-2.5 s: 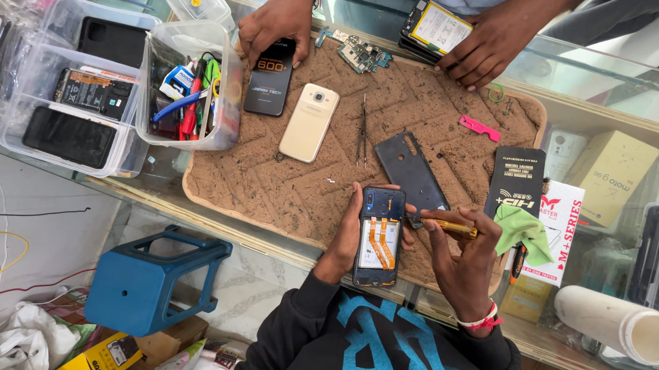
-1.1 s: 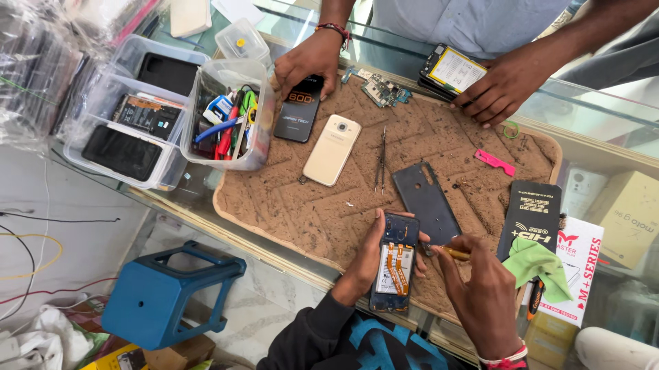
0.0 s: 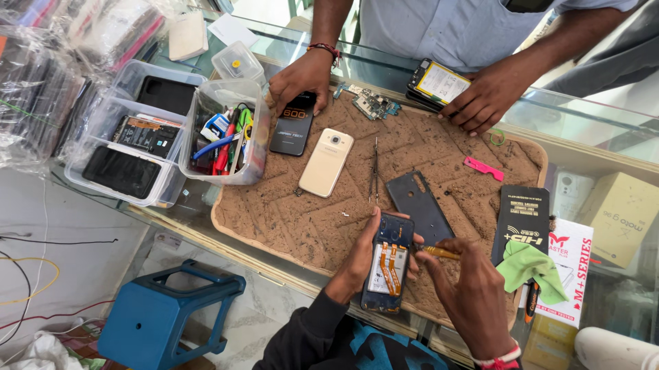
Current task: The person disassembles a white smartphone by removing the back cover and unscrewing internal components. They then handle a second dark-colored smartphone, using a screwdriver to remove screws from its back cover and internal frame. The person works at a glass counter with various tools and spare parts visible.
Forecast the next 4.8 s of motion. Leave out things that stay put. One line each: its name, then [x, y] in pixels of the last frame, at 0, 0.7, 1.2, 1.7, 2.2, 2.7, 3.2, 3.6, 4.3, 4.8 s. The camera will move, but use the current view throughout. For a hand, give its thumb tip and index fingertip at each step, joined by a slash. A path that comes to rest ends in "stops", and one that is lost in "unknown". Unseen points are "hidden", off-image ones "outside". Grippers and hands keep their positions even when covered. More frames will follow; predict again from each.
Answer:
opened dark blue smartphone with exposed battery: [388, 263] [388, 260] [389, 260] [388, 259] [386, 260] [386, 263] [381, 260] [378, 255] [351, 227] [355, 227]
gold precision screwdriver: [438, 252] [435, 251] [440, 247] [444, 246] [427, 277] [433, 274] [439, 271] [456, 260] [438, 264] [428, 262]
left hand: [371, 211]/[407, 219] [367, 208]/[404, 213] [369, 207]/[405, 213] [370, 207]/[405, 213] [364, 210]/[402, 212] [370, 214]/[405, 219] [360, 209]/[402, 216] [349, 206]/[392, 207] [308, 203]/[341, 182] [313, 203]/[343, 183]
right hand: [428, 259]/[450, 248] [428, 257]/[444, 246] [428, 250]/[451, 243] [431, 250]/[459, 240] [411, 247]/[415, 242] [405, 249]/[420, 250] [435, 233]/[440, 236] [457, 222]/[451, 220] [433, 267]/[455, 248] [425, 262]/[443, 249]

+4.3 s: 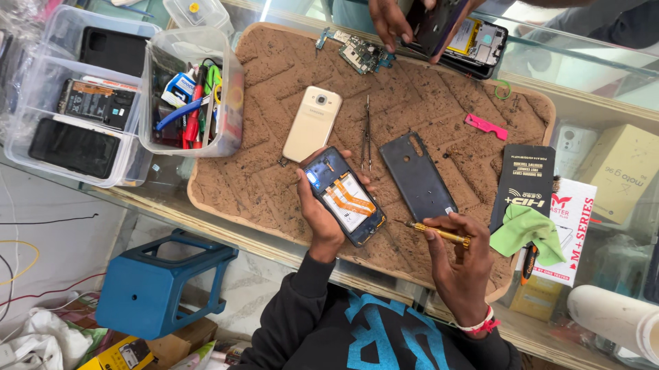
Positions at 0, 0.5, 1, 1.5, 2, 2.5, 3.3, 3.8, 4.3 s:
opened dark blue smartphone with exposed battery: [343, 196] [347, 196] [346, 196] [346, 195] [346, 195] [345, 193] [346, 190] [354, 184] [362, 190]
gold precision screwdriver: [435, 231] [424, 229] [417, 229] [414, 226] [418, 223] [414, 223] [415, 222] stops
left hand: [295, 174]/[330, 148] [301, 173]/[332, 149] [302, 173]/[333, 148] [303, 173]/[331, 149] [301, 172]/[332, 147] [297, 172]/[332, 146] [298, 168]/[333, 141] [307, 160]/[340, 137] [326, 163]/[351, 143]
right hand: [429, 234]/[452, 214] [421, 229]/[440, 215] [408, 232]/[424, 221] [408, 232]/[423, 224] [405, 230]/[428, 221] [406, 231]/[425, 221] [407, 229]/[430, 220] [408, 224]/[428, 212] [415, 223]/[434, 216]

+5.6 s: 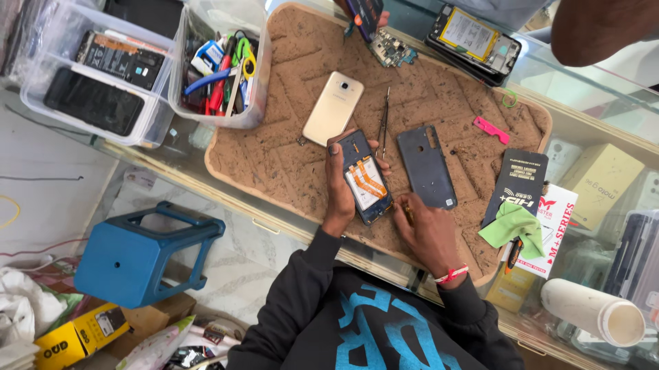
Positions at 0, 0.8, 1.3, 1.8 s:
gold precision screwdriver: hidden [451, 192] [423, 207] [419, 206]
right hand: [395, 209]/[402, 203] [439, 188]/[448, 186] [423, 200]/[434, 189] [417, 201]/[427, 196]

